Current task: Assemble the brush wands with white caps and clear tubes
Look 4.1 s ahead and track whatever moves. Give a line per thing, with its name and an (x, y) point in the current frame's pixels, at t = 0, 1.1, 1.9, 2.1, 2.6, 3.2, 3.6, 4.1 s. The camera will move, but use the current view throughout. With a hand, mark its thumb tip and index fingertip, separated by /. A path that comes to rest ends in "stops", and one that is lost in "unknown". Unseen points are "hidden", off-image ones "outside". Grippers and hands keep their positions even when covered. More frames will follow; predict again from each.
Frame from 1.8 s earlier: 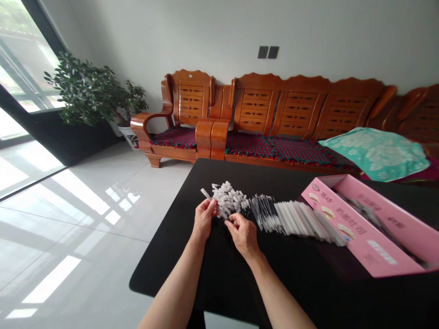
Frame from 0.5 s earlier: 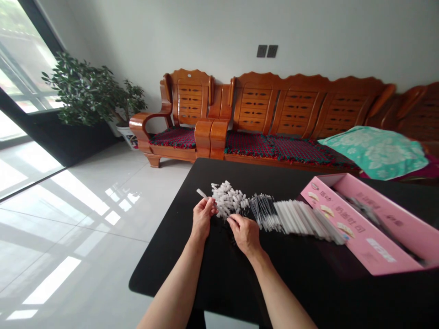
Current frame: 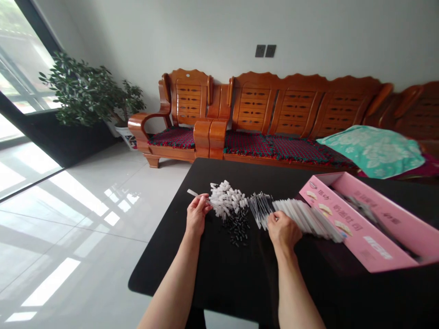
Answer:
clear plastic tube: (198, 196) (222, 209) (222, 212) (223, 213) (226, 213) (255, 208) stops
left hand: (206, 197)/(207, 196) (220, 203)/(225, 202) (219, 201)/(223, 205) (220, 201)/(223, 205) (222, 201)/(225, 207) (222, 205)/(220, 206) (220, 205)/(217, 205) (215, 203)/(214, 203)
right hand: (275, 214)/(273, 218) (228, 218)/(225, 226) (229, 217)/(225, 224) (228, 218)/(227, 225) (229, 218)/(228, 227) (254, 209)/(254, 208) (258, 210)/(258, 212) (258, 211)/(259, 213)

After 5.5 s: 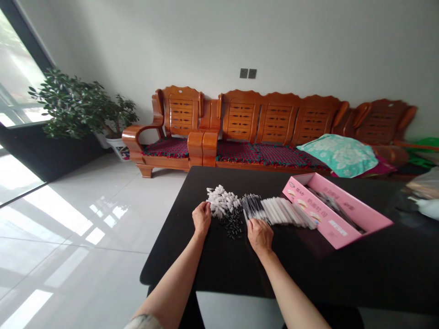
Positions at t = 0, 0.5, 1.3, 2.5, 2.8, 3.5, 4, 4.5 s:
left hand: (209, 203)/(212, 205) (210, 203)/(212, 204) (217, 208)/(214, 201) (217, 215)/(217, 206) (216, 211)/(215, 200) (210, 214)/(209, 204) (210, 214)/(210, 204) (236, 208)/(238, 206)
right hand: (251, 220)/(250, 227) (253, 219)/(252, 221) (249, 221)/(248, 217) (249, 221)/(246, 215) (254, 219)/(250, 214) (250, 224)/(250, 228) (248, 224)/(249, 228) (254, 218)/(254, 225)

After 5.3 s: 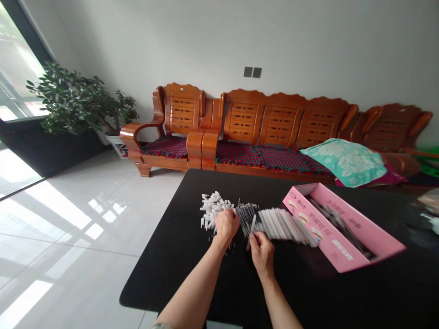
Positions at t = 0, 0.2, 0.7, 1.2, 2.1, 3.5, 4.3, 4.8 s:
clear plastic tube: (252, 231) (253, 230) (250, 213) (257, 208) (250, 219) (244, 225) stops
thin black wand: (237, 209) (228, 212) (227, 226) (233, 226) (233, 232) hidden hidden hidden
left hand: (234, 215)/(234, 218) (227, 220)/(229, 225) (222, 236)/(222, 235) (222, 239)/(225, 237) (224, 240)/(226, 240) (214, 226)/(213, 224) (217, 230)/(221, 229) (226, 232)/(229, 229)
right hand: (251, 233)/(250, 239) (252, 233)/(252, 236) (249, 214)/(250, 211) (255, 209)/(258, 207) (248, 219)/(251, 216) (241, 227)/(242, 224) stops

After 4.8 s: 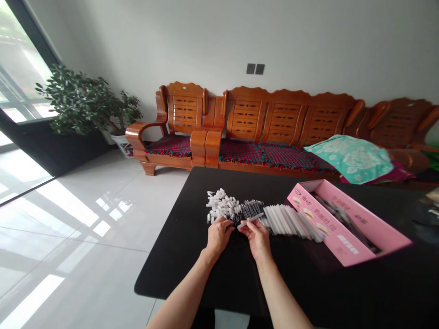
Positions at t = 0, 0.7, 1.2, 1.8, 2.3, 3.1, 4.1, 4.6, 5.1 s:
left hand: (232, 227)/(235, 224) (234, 223)/(236, 225) (226, 221)/(229, 220) stops
right hand: (248, 223)/(249, 220) (247, 223)/(249, 221) (247, 223)/(248, 221) (247, 224)/(248, 222) (248, 223)/(249, 221) (242, 217)/(246, 216) (241, 217)/(244, 216) stops

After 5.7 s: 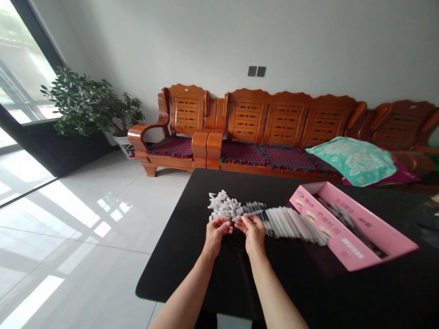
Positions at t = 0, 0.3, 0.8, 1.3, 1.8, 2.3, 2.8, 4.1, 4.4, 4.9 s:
left hand: (230, 223)/(229, 220) (230, 223)/(229, 220) (230, 223)/(230, 221) (232, 225)/(231, 223) (229, 218)/(231, 224) (232, 220)/(231, 226) (233, 222)/(231, 228) (232, 221)/(233, 230) (232, 221)/(232, 225) (232, 222)/(232, 229)

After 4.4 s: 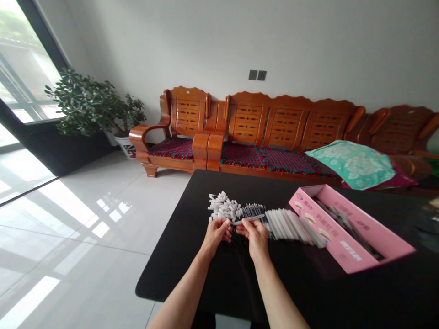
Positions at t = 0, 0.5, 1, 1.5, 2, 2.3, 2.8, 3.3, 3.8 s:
clear plastic tube: (249, 219) (248, 220) (249, 223) (247, 220) (253, 222) (249, 225) (243, 233) stops
left hand: (232, 222)/(232, 226) (232, 223)/(231, 230) (235, 231)/(235, 234) (235, 231)/(235, 234) (213, 216)/(216, 213) (214, 216)/(214, 216) (211, 214)/(211, 211) stops
right hand: (243, 219)/(245, 220) (242, 219)/(244, 221) (243, 221)/(246, 226) (243, 221)/(242, 224) (248, 225)/(248, 229) (245, 228)/(244, 230) (237, 231)/(234, 236) stops

